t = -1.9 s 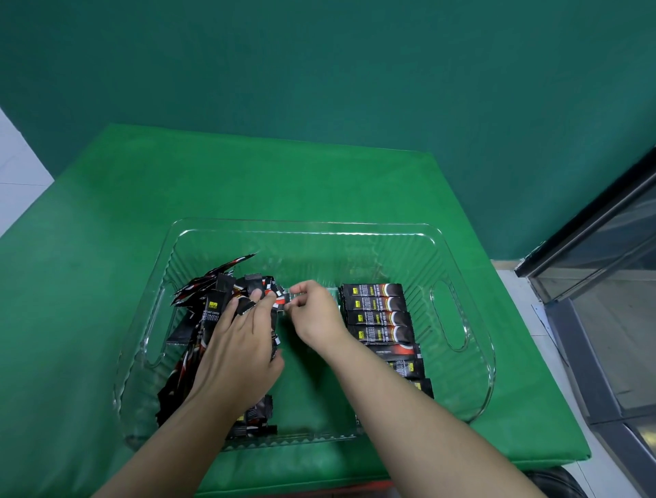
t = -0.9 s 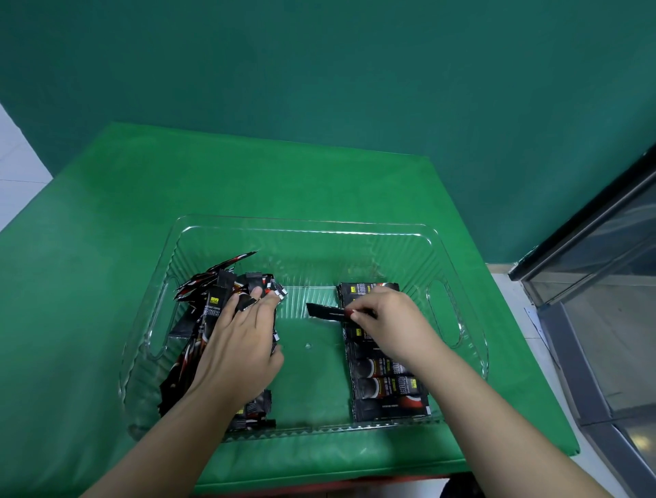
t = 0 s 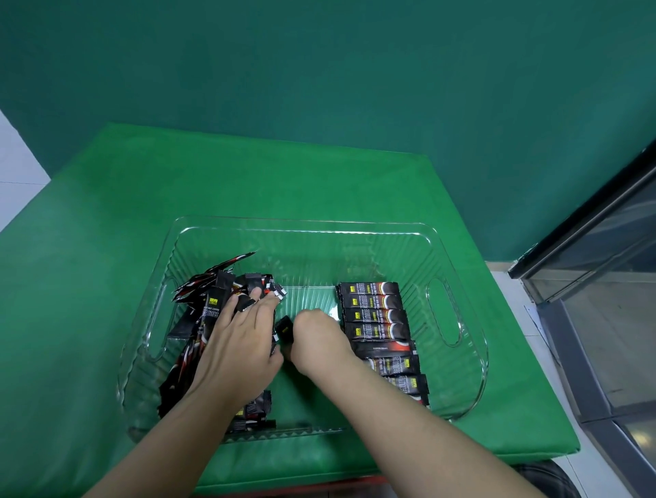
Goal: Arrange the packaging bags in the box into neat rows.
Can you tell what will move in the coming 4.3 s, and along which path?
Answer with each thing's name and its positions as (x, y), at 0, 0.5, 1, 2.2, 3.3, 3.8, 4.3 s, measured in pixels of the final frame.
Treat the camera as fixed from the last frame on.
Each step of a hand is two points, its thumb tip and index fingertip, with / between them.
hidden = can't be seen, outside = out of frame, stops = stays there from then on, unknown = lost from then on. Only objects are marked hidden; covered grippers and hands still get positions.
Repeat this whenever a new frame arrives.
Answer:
black coffee sachet: (287, 330) (348, 310) (370, 347) stops
black coffee sachet: hidden hidden hidden (280, 296) (304, 290) (322, 328) (292, 352)
right hand: (304, 338)/(300, 337) (355, 310)/(353, 307) (390, 342)/(370, 320) (288, 314)/(284, 300) (334, 283)/(330, 290) (344, 326)/(347, 327) (299, 360)/(309, 342)

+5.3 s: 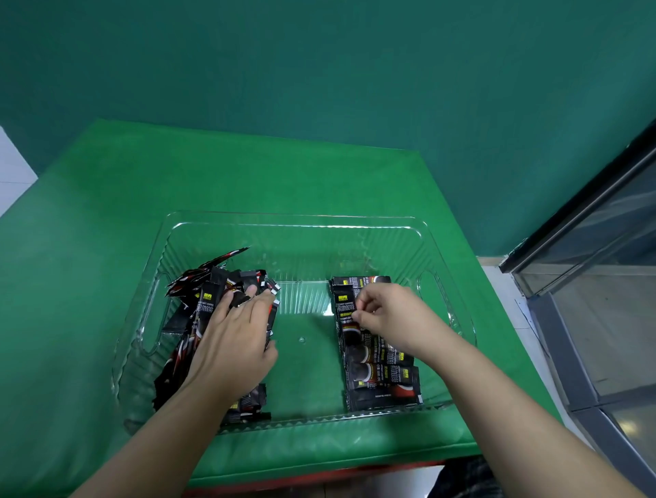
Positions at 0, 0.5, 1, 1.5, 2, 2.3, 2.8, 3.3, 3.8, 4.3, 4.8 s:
black coffee sachet: (347, 311) (357, 322) (367, 344) (366, 359) stops
black coffee sachet: hidden hidden hidden hidden hidden hidden hidden hidden (275, 304) (304, 305) (337, 328)
right hand: (351, 314)/(359, 318) (361, 320)/(365, 319) (383, 331)/(372, 334) (387, 356)/(366, 339) (399, 364)/(373, 341) (388, 364)/(371, 354) (390, 363)/(371, 349) (313, 336)/(309, 315) (273, 313)/(279, 302) (319, 297)/(314, 299) (350, 322)/(343, 315)

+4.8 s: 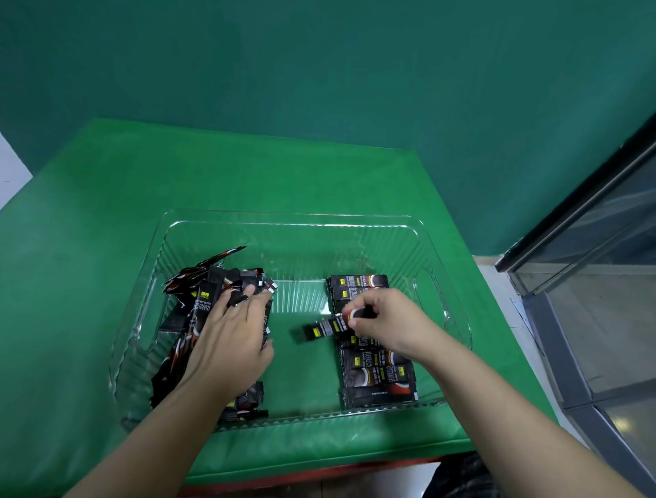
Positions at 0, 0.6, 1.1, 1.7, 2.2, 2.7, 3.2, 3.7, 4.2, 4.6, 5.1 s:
black coffee sachet: (334, 325) (361, 366) (356, 373) (361, 377) stops
black coffee sachet: hidden hidden hidden hidden hidden hidden hidden (266, 310) (277, 320) (291, 314) (343, 317)
left hand: (268, 335)/(264, 290) (267, 335)/(264, 290) (269, 334)/(266, 289) (268, 336)/(265, 291) (270, 332)/(265, 285) (269, 334)/(264, 288) (272, 329)/(265, 280) (274, 335)/(260, 276) (280, 334)/(265, 283) stops
right hand: (347, 320)/(340, 313) (383, 350)/(381, 345) (360, 363)/(347, 345) (370, 377)/(368, 361) (387, 355)/(372, 345) (389, 350)/(370, 339) (301, 351)/(297, 338) (266, 305)/(269, 285) (287, 297)/(294, 304) (298, 297)/(309, 293) (337, 295)/(326, 281)

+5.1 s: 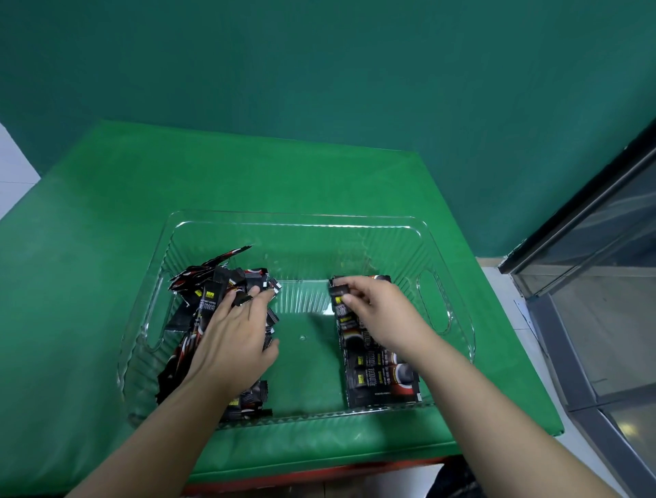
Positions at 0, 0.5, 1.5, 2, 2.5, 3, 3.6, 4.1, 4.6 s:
black coffee sachet: (346, 317) (373, 393) (366, 397) stops
left hand: (279, 329)/(269, 281) (280, 326)/(269, 278) (279, 326)/(269, 279) (281, 330)/(274, 282) (260, 365)/(265, 331) (281, 332)/(281, 300) (280, 335)/(285, 299) (281, 331)/(283, 295) (276, 328)/(274, 290)
right hand: (341, 295)/(330, 281) (360, 379)/(351, 373) (370, 375)/(328, 384) (368, 357)/(327, 345) (356, 350)/(326, 337) (339, 340)/(326, 329) (342, 325)/(332, 317) (331, 307)/(327, 297) (330, 291)/(334, 289)

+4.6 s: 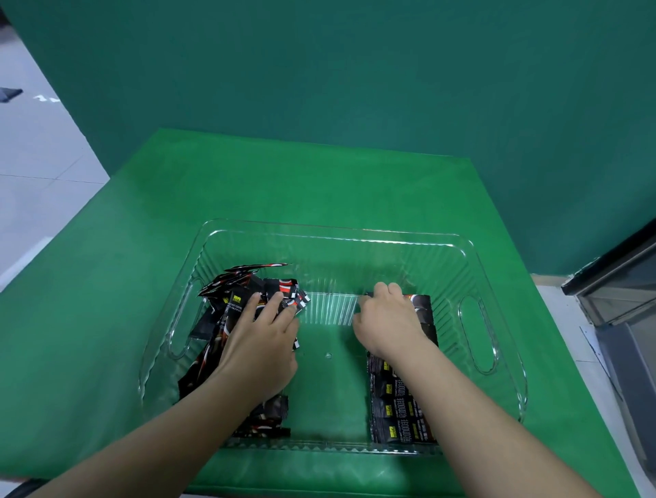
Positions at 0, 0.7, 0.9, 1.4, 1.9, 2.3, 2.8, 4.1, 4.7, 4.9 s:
black and red coffee sachet: (258, 267) (262, 265) (261, 264) (263, 265) (262, 265) (332, 287) (316, 298) (327, 300) stops
black and red coffee sachet: hidden hidden hidden (273, 282) (273, 282) (273, 282) (273, 282) (273, 283) (308, 293) (311, 311)
pile of black coffee sachets: (227, 334) (226, 330) (223, 330) (214, 329) (208, 331) stops
left hand: (302, 343)/(302, 303) (301, 339)/(306, 295) (293, 338)/(297, 296) (286, 338)/(288, 299) (295, 339)/(285, 296) (272, 339)/(284, 291) (279, 335)/(287, 292) stops
right hand: (360, 308)/(366, 306) (336, 336)/(325, 290) (337, 340)/(326, 291) (325, 330)/(323, 292) (287, 279)/(278, 262) (348, 277)/(348, 264) (312, 315)/(307, 286) (291, 286)/(287, 278) (336, 285)/(338, 292) (343, 301)/(345, 295)

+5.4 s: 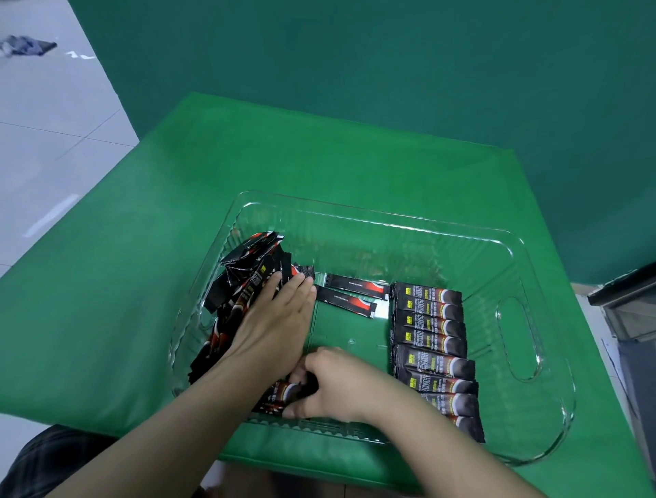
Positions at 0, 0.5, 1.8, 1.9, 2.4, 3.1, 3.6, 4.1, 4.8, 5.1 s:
black coffee sachet: (285, 392) (280, 397) (341, 315) (349, 314) stops
black coffee sachet: hidden hidden (335, 350) (333, 350) (331, 328) (336, 340) (336, 340) (327, 337) stops
black coffee sachet: hidden hidden hidden hidden hidden (330, 364) (320, 366) (320, 357) stops
black coffee sachet: hidden hidden hidden hidden hidden (331, 371) (321, 389) (324, 380) stops
left hand: (306, 316)/(316, 273) (304, 322)/(319, 276) (344, 353)/(325, 271) (344, 345)/(321, 273) (302, 318)/(304, 293) (291, 333)/(303, 291) (295, 336)/(304, 295) (294, 334)/(291, 306) (293, 336)/(295, 309) (299, 326)/(292, 302)
right hand: (281, 411)/(290, 378) (277, 412)/(283, 386) (350, 323)/(349, 296) (338, 336)/(338, 314) (350, 332)/(355, 318) (345, 375)/(345, 345) (330, 393)/(337, 366) (331, 383)/(328, 343) (324, 337)/(342, 293) (321, 339)/(347, 297)

